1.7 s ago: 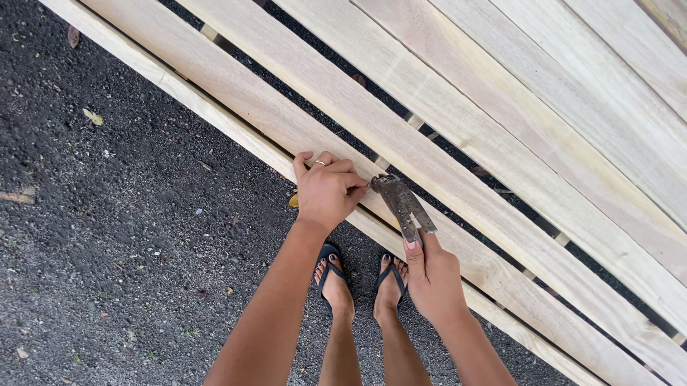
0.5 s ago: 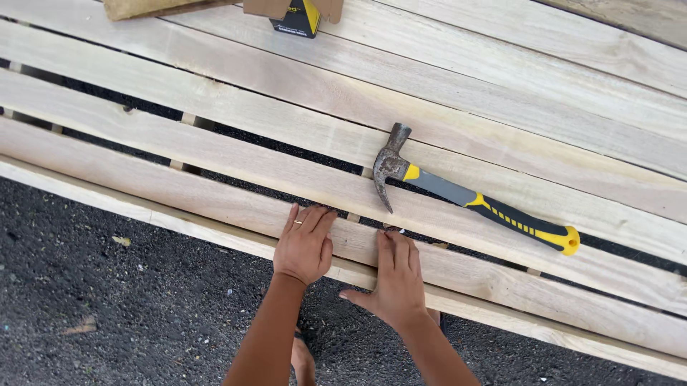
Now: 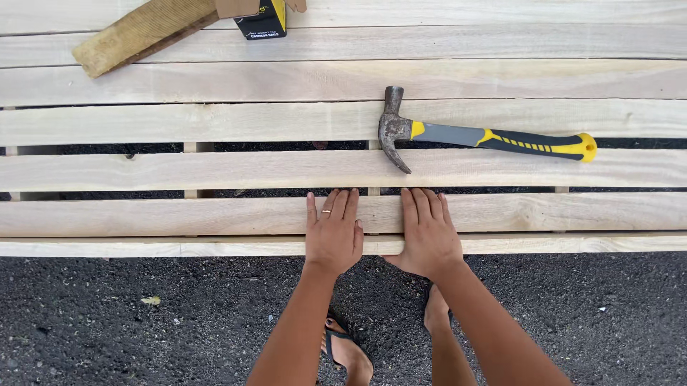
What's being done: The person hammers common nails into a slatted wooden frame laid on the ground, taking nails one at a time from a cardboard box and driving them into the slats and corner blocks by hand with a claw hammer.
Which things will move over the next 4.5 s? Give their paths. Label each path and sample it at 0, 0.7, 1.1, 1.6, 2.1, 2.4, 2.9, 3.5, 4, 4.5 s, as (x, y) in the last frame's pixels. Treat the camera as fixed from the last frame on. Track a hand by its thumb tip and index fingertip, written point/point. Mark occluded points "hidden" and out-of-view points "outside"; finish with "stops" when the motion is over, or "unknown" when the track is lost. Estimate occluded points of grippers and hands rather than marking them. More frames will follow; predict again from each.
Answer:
claw hammer with yellow, gray and black handle: (467, 136) (467, 136) (467, 136) (460, 136) (455, 171) (444, 238) (446, 255) (444, 164) stops
left hand: (357, 223)/(351, 190) (357, 221)/(353, 199) (353, 222)/(352, 204) (355, 225)/(354, 206) (357, 226)/(356, 207) (357, 224)/(356, 208) (360, 218)/(357, 200) (383, 263)/(357, 190) (371, 261)/(354, 190) (373, 254)/(359, 187)
right hand: (382, 255)/(406, 185) (384, 251)/(405, 193) (382, 253)/(403, 195) (440, 162)/(446, 131) (444, 178)/(455, 164) (425, 228)/(435, 245) (431, 258)/(443, 257) (419, 163)/(431, 142) (387, 274)/(386, 195) (381, 256)/(392, 188)

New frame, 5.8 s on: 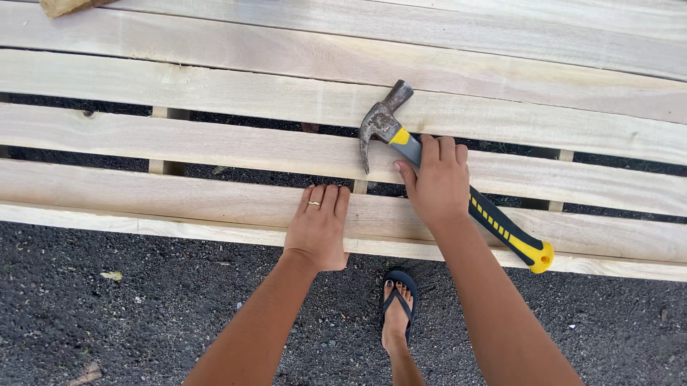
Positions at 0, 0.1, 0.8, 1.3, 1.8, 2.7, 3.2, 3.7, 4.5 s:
claw hammer with yellow, gray and black handle: (435, 169) (434, 169) (413, 258) (446, 278) (426, 298) (408, 247) (438, 259) (436, 286) (426, 253)
left hand: (342, 247)/(341, 185) (341, 248)/(341, 186) (339, 246)/(342, 185) (341, 246)/(344, 185) (340, 246)/(343, 184) (341, 246)/(344, 184) (344, 244)/(345, 182) (346, 245)/(344, 183) (356, 255)/(341, 185)
right hand: (400, 165)/(427, 137) (403, 159)/(422, 150) (401, 263)/(413, 270) (423, 278)/(423, 272) (399, 282)/(403, 276) (393, 241)/(402, 244) (419, 254)/(424, 264) (401, 258)/(407, 257) (413, 256)/(424, 248)

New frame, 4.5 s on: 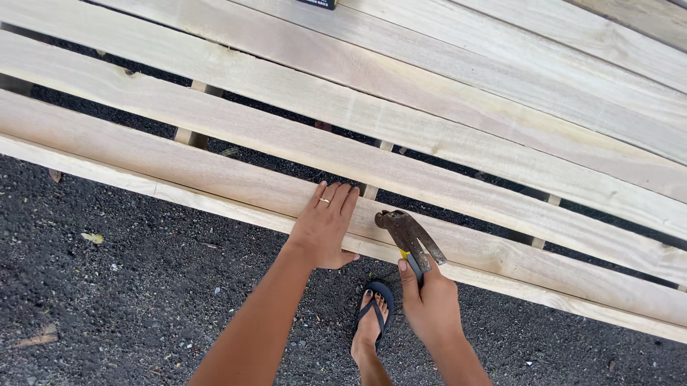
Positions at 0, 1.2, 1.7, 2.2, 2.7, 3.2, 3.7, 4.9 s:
claw hammer with yellow, gray and black handle: (416, 266) (411, 260) (438, 244) (462, 166) (412, 154) (391, 107) (387, 134) (246, 222)
left hand: (349, 257)/(348, 189) (327, 194)/(338, 162) (317, 201)/(323, 170) (321, 208)/(323, 194) (311, 165)/(315, 150) outside outside (202, 177)/(203, 172)
right hand: (404, 266)/(414, 262) (394, 262)/(402, 264) (422, 233)/(428, 247) (438, 149)/(456, 137) (391, 135)/(409, 123) (377, 99)/(395, 96) (377, 118)/(388, 121) (238, 199)/(242, 206)

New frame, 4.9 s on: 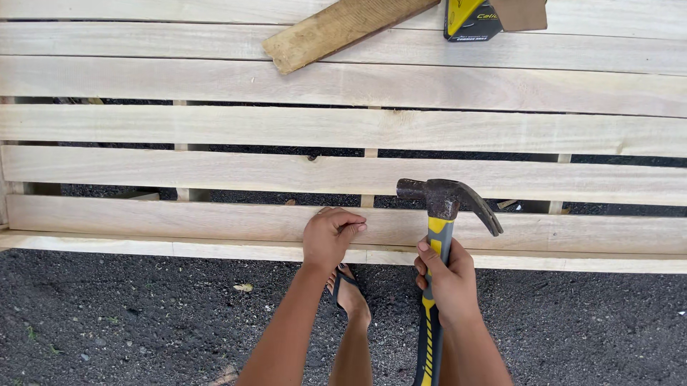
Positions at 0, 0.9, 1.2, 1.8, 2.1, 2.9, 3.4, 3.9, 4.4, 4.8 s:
claw hammer with yellow, gray and black handle: (436, 263) (428, 273) (426, 273) (423, 272) (421, 274) (414, 279) (412, 270) (451, 146) stops
left hand: (364, 226)/(362, 221) (359, 226)/(363, 226) (357, 227)/(363, 226) (361, 229)/(364, 209) (363, 230)/(361, 200) (364, 231)/(361, 197) (366, 230)/(359, 195) (365, 232)/(349, 197) (362, 264)/(348, 198) (357, 258)/(349, 200)
right hand: (421, 243)/(421, 247) (409, 258)/(411, 263) (405, 260)/(409, 264) (405, 257)/(409, 268) (406, 264)/(412, 270) (397, 280)/(407, 276) (398, 271)/(408, 272) (413, 140)/(429, 122) (372, 261)/(390, 199) (379, 258)/(391, 203)

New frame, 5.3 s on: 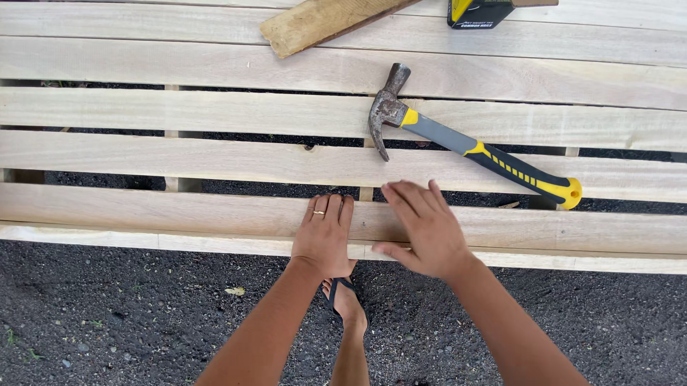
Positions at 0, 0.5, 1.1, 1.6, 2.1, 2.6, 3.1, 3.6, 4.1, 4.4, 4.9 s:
claw hammer with yellow, gray and black handle: (455, 140) (454, 204) (420, 280) (443, 305) (424, 320) (408, 263) (408, 264) (406, 267) (407, 265) (418, 255) (447, 154)
left hand: (351, 260)/(345, 196) (353, 259)/(348, 195) (355, 254)/(350, 191) (356, 255)/(352, 193) (356, 252)/(352, 192) (357, 256)/(351, 193) (358, 256)/(352, 193) (361, 256)/(346, 191) (358, 255)/(345, 191) (360, 257)/(346, 194) (379, 270)/(354, 199)
right hand: (375, 244)/(390, 185) (433, 200)/(452, 198) (415, 289)/(417, 287) (432, 317)/(429, 305) (409, 306)/(406, 292) (406, 277)/(407, 270) (401, 280)/(403, 280) (398, 270)/(403, 273) (399, 273)/(402, 275) (412, 257)/(416, 272) (416, 149)/(436, 141)

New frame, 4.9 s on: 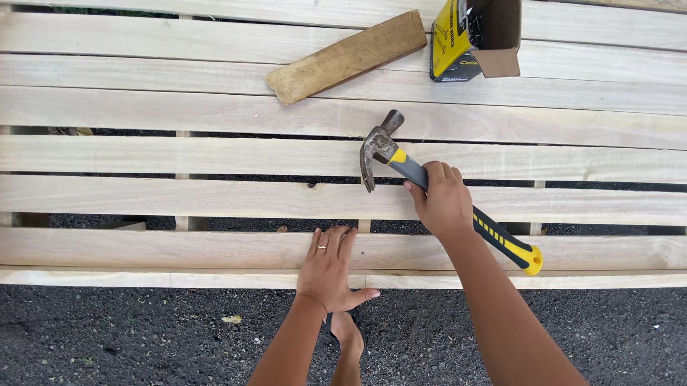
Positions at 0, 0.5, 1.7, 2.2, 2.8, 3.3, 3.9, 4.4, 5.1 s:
claw hammer with yellow, gray and black handle: (434, 188) (427, 179) (431, 179) (431, 179) (431, 179) (431, 179) (423, 190) (204, 257) (107, 260)
open yellow and black cardboard box of nails: (472, 38) (472, 38) (237, 105) (156, 95) stops
small steel nail: hidden hidden hidden hidden (189, 103) (253, 174) (165, 241) (71, 253) (74, 283)
left hand: (376, 295)/(351, 228) (377, 272)/(353, 226) (208, 120)/(190, 111) (184, 135)/(184, 130) (178, 155)/(172, 141) (245, 172)/(251, 165) (168, 234)/(168, 233) (75, 246)/(76, 248) (73, 280)/(77, 282)
right hand: (406, 183)/(423, 174) (418, 156)/(432, 137) (275, 121)/(272, 106) (200, 112)/(199, 111) (190, 105)/(195, 95) (338, 145)/(338, 138) (402, 180)/(423, 172) (187, 254)/(211, 252) (95, 262)/(117, 248)

